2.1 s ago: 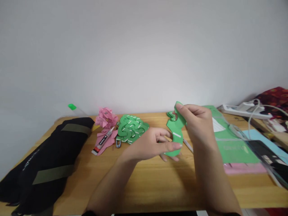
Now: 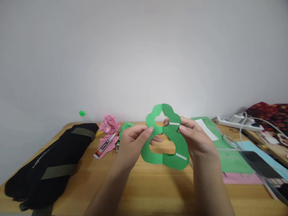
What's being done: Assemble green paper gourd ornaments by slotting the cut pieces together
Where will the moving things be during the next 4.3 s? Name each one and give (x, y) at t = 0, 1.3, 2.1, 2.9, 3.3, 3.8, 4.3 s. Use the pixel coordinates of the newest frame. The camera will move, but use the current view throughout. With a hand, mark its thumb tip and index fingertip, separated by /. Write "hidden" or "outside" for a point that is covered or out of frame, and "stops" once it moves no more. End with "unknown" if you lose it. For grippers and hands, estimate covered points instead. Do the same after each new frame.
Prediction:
green folded paper gourd ornament: (164, 134) (161, 140) (158, 140) (157, 138) stops
left hand: (154, 128)/(156, 136) (161, 133)/(160, 130) (157, 131)/(156, 134) (156, 131)/(157, 134) (157, 131)/(158, 133) stops
right hand: (178, 126)/(169, 126) (166, 126)/(166, 131) (163, 127)/(163, 128) (163, 130)/(160, 129) stops

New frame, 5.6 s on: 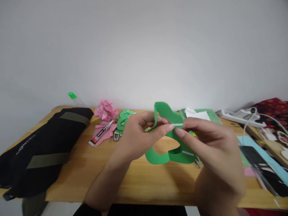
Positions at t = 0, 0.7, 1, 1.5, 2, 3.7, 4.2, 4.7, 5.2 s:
green folded paper gourd ornament: (169, 132) (168, 127) (173, 132) (173, 138) (173, 141) outside outside (215, 101) (179, 99)
left hand: (172, 127)/(169, 131) (152, 117)/(143, 89) (167, 127)/(174, 120) (173, 131)/(177, 127) (171, 131)/(181, 130) (199, 111)/(197, 112) (212, 112)/(209, 112) (218, 123)/(207, 114) (178, 109)/(173, 95)
right hand: (175, 131)/(175, 130) (177, 122)/(175, 126) (174, 128)/(173, 135) (178, 136)/(176, 142) (178, 136)/(179, 145) outside outside (230, 99)/(225, 101) (195, 120)/(193, 130)

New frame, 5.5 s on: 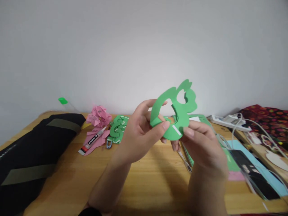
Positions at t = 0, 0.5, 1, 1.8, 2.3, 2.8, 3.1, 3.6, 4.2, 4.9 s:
green folded paper gourd ornament: (175, 110) (198, 104) (208, 103) (207, 103) outside outside outside (209, 122) (158, 144) (150, 132)
left hand: (168, 123)/(167, 105) (170, 120)/(173, 120) (173, 126)/(175, 124) (170, 126)/(176, 125) (184, 120)/(186, 122) (200, 122)/(199, 118) (205, 119)/(202, 117) (206, 86)/(206, 104) (156, 117)/(155, 120) (147, 111)/(145, 116)
right hand: (185, 127)/(177, 141) (181, 125)/(180, 132) (179, 132)/(177, 139) unknown

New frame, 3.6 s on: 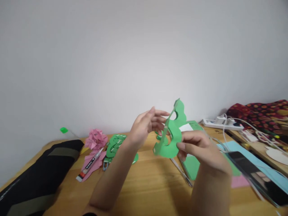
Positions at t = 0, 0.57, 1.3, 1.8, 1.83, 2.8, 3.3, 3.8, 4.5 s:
green folded paper gourd ornament: (172, 131) (138, 157) (134, 147) (137, 161) (138, 161) (143, 164) (143, 167) (143, 167) (140, 165)
left hand: (158, 106)/(169, 117) (132, 133)/(135, 136) (129, 129)/(130, 133) (134, 153)/(135, 157) (135, 155)/(136, 158) (141, 164)/(140, 169) (148, 173)/(146, 180) (151, 178)/(148, 186) (149, 180)/(148, 186)
right hand: (174, 146)/(180, 157) (149, 165)/(160, 168) (135, 138)/(135, 143) (134, 162)/(137, 156) (134, 162)/(138, 156) (138, 157)/(142, 160) (139, 156)/(144, 161) (139, 156)/(147, 164) (140, 154)/(141, 162)

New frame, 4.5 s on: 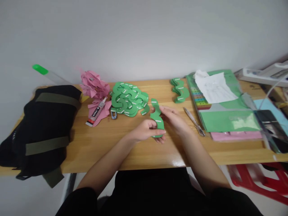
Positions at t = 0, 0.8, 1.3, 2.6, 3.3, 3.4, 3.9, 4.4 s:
green folded paper gourd ornament: (157, 118) (161, 115) (159, 111) (155, 103) (151, 105) (153, 104) (159, 105) (160, 102)
left hand: (170, 134)/(163, 136) (160, 124)/(157, 112) (161, 124)/(155, 111) (142, 105)/(141, 103) (147, 110)/(145, 106) (153, 114)/(148, 109) (155, 113)/(153, 119) (157, 117)/(155, 122)
right hand: (158, 107)/(156, 115) (158, 110)/(159, 113) (156, 108)/(156, 108) (169, 106)/(162, 110) (164, 110)/(157, 111) (161, 109)/(155, 110) (156, 111)/(157, 109) (157, 109)/(160, 115)

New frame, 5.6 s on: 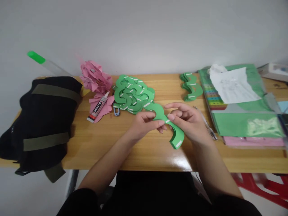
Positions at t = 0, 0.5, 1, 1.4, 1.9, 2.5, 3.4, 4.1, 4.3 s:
green folded paper gourd ornament: (165, 120) (162, 115) (161, 114) (162, 114) (160, 113) (163, 115) (163, 123) (168, 122) (168, 122)
left hand: (170, 122)/(163, 126) (166, 119)/(162, 123) (162, 118)/(162, 124) (162, 118)/(163, 123) (161, 117)/(162, 123) (162, 117)/(160, 122) (162, 125)/(156, 129) (151, 117)/(153, 115) (145, 118)/(143, 111)
right hand: (168, 116)/(165, 109) (169, 116)/(166, 115) (165, 117)/(163, 115) (170, 112)/(167, 112) (167, 114)/(164, 112) (177, 108)/(175, 108) (235, 74)/(235, 75) (255, 55)/(247, 55) (233, 83)/(226, 84)

